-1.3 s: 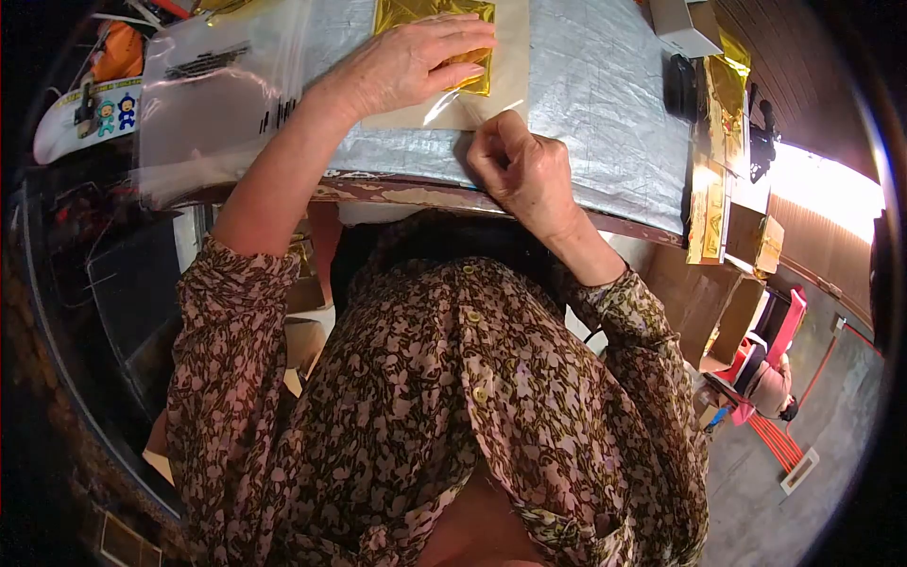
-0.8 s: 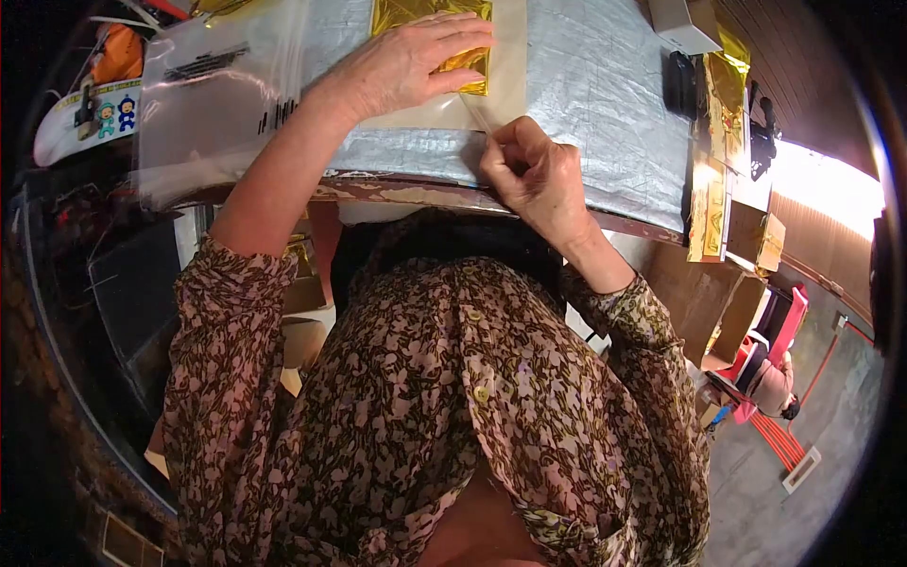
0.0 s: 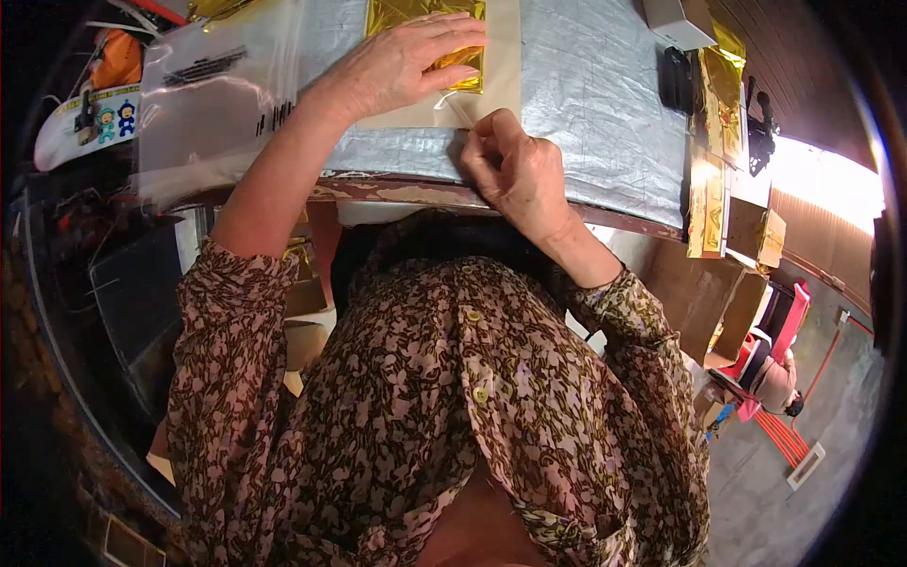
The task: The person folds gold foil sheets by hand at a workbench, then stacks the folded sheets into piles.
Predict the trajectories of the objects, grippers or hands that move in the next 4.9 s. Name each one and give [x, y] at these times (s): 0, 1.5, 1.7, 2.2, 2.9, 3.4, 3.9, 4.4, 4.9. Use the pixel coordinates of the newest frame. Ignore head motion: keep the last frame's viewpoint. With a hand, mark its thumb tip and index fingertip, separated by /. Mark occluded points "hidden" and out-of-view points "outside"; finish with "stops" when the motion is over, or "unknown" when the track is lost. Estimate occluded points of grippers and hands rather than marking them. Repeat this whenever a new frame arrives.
folded gold foil sheet: [427, 37] [427, 37] [427, 37] [427, 37] [427, 37] [427, 37] [427, 37] [437, 45] [462, 43]
clear plastic bag with cardboard insert: [434, 52] [435, 53] [435, 52] [445, 57] [443, 55] [443, 52] [443, 55] [449, 56] [472, 53]
left hand: [468, 73]/[489, 37] [469, 75]/[487, 37] [470, 77]/[489, 37] [475, 79]/[489, 36] [475, 83]/[487, 31] [468, 77]/[483, 30] [451, 89]/[494, 32] [419, 55]/[418, 24] [475, 60]/[468, 10]
right hand: [470, 139]/[484, 136] [490, 146]/[502, 150] [486, 144]/[501, 144] [478, 147]/[496, 148] [495, 146]/[507, 144] [512, 117]/[513, 107] [509, 121]/[512, 110] [484, 141]/[489, 120] [502, 143]/[507, 127]

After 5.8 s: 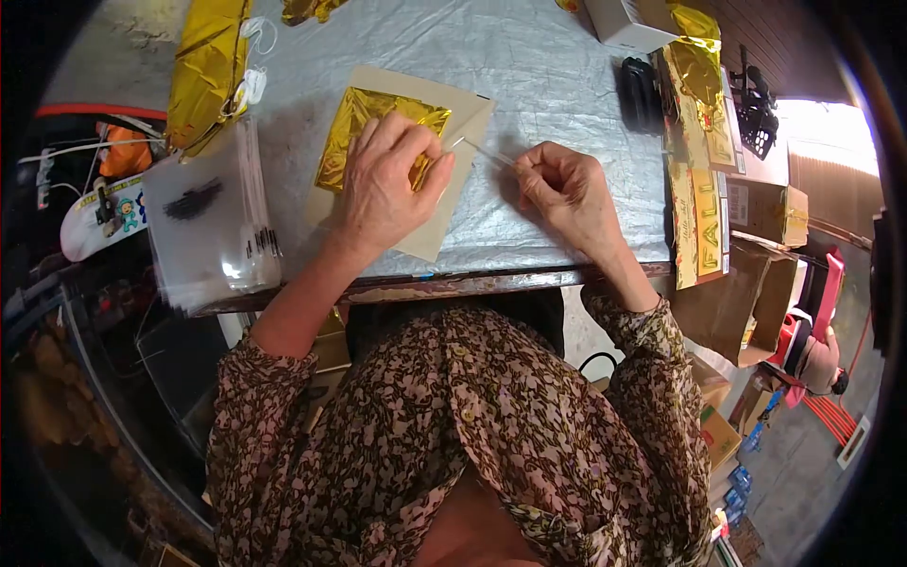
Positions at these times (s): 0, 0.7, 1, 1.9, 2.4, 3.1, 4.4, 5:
clear plastic bag with cardboard insert: [401, 162] [403, 157] [402, 151] [399, 144] [401, 145] [407, 155] stops
left hand: [448, 161]/[428, 156] [417, 160]/[401, 109] [411, 160]/[398, 105] [417, 166]/[402, 105] [421, 167]/[404, 103] [418, 161]/[393, 103] [397, 144]/[382, 102] [398, 143]/[386, 101]
right hand: [517, 170]/[517, 173] [499, 118]/[501, 112] [491, 117]/[489, 107] [494, 124]/[470, 103] [489, 126]/[482, 109] [526, 177]/[514, 156] [422, 121]/[418, 87] [411, 116]/[399, 107]

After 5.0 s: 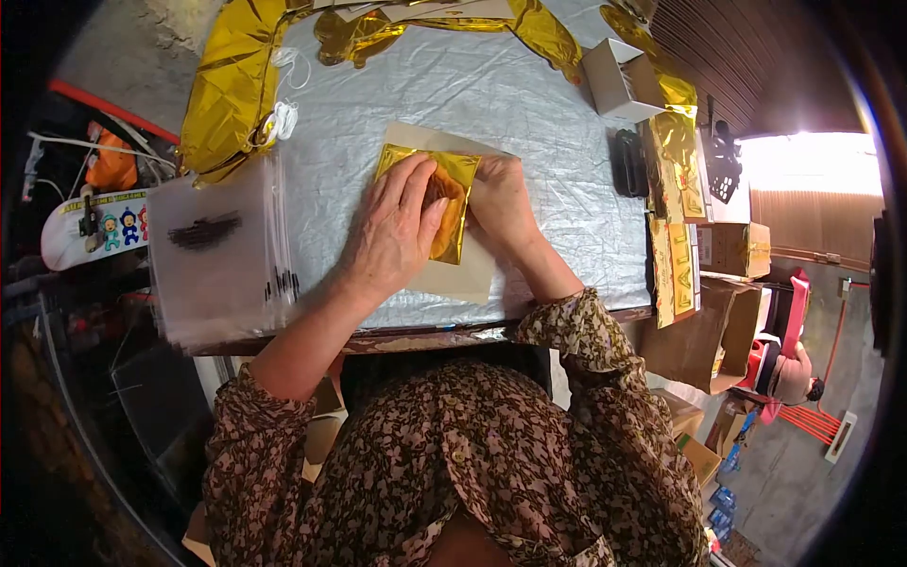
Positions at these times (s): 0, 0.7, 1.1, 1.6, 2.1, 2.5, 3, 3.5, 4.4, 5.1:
right hand: [444, 177]/[432, 166] [473, 162]/[441, 147] [460, 180]/[442, 145] [457, 179]/[442, 152] [463, 168]/[448, 170] [477, 170]/[448, 167] [493, 190]/[471, 176] [473, 189]/[463, 187] [518, 206]/[516, 184] [457, 232]/[472, 178]

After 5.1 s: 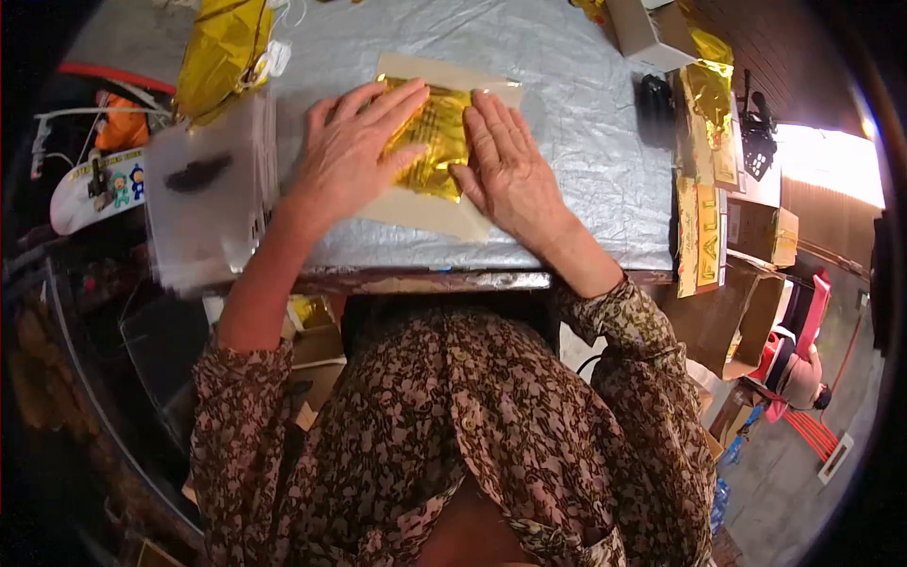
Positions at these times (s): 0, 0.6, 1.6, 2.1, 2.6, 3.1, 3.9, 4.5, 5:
folded gold foil sheet: [422, 135] [418, 140] [402, 132] stops
clear plastic bag with cardboard insert: [434, 146] [428, 157] [422, 156] [418, 156] [415, 156] [414, 148] [409, 146] stops
left hand: [418, 151]/[420, 93] [403, 153]/[404, 104] [440, 216]/[429, 148] [411, 186]/[419, 150] [397, 186]/[418, 151] [389, 179]/[412, 137] [391, 183]/[417, 141] [391, 185]/[417, 141] [400, 185]/[417, 142]
right hand: [457, 166]/[474, 108] [466, 182]/[487, 109] [509, 176]/[489, 166] [462, 199]/[455, 174] [450, 196]/[439, 171] [451, 186]/[437, 170] [449, 195]/[432, 179] [451, 193]/[429, 180] [443, 193]/[429, 189]

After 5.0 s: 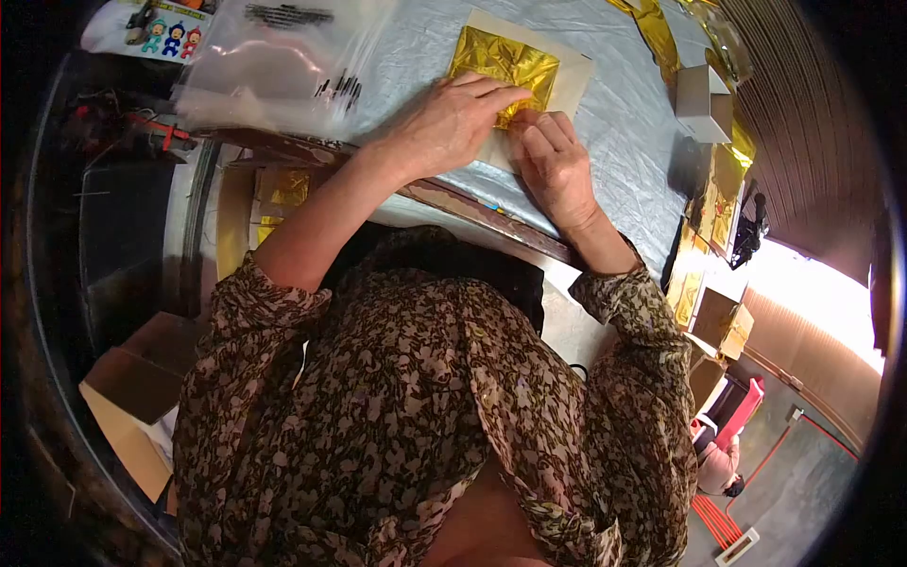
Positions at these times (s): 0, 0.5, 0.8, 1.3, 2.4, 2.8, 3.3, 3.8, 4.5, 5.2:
folded gold foil sheet: [500, 78] [500, 78] [500, 78] [500, 78] [506, 20] [518, 17] [528, 30] [516, 36] [493, 50] [611, 91]
clear plastic bag with cardboard insert: [512, 88] [513, 93] [514, 95] [516, 99] [506, 37] [526, 22] [538, 38] [523, 51] [499, 59] [492, 31]
left hand: [488, 116]/[523, 89] [491, 114]/[526, 90] [492, 113]/[526, 90] [495, 119]/[527, 96] [419, 3]/outside [465, 0]/outside [479, 18]/[488, 10] [475, 21]/[486, 19] [496, 56]/[510, 1] [488, 40]/outside
right hand: [518, 142]/[516, 130] [527, 150]/[525, 136] [524, 148]/[523, 125] [529, 153]/[524, 136] [545, 39]/[542, 44] [560, 44]/[554, 44] [569, 61]/[561, 57] [553, 53]/[553, 59] [532, 66]/[546, 68] [636, 108]/[633, 118]

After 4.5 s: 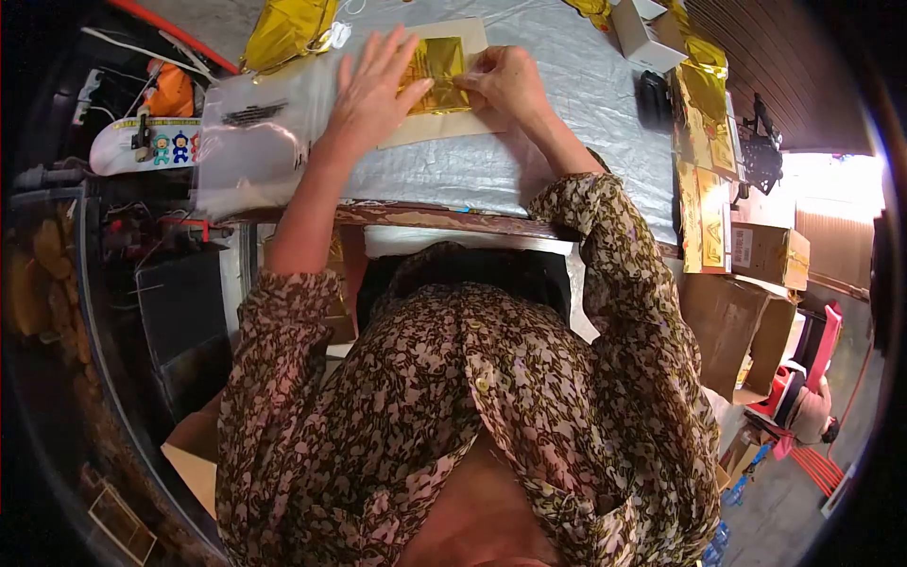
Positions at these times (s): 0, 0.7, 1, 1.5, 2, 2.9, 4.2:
folded gold foil sheet: [422, 77] [535, 63] [581, 41] [511, 130] [544, 123] [539, 137] [537, 122]
clear plastic bag with cardboard insert: [422, 84] [414, 61] [399, 51] [409, 55] stops
left hand: [419, 82]/[406, 33] [413, 70]/[393, 30] [402, 60]/[383, 21] [486, 133]/[460, 91] [515, 154]/[513, 111] [486, 121]/[497, 100] [485, 81]/[490, 69]
right hand: [459, 75]/[474, 71] [565, 68]/[569, 78] [615, 68]/[619, 74] [559, 167]/[563, 142] [572, 170]/[581, 145] [577, 173]/[575, 147] [600, 142]/[580, 114]

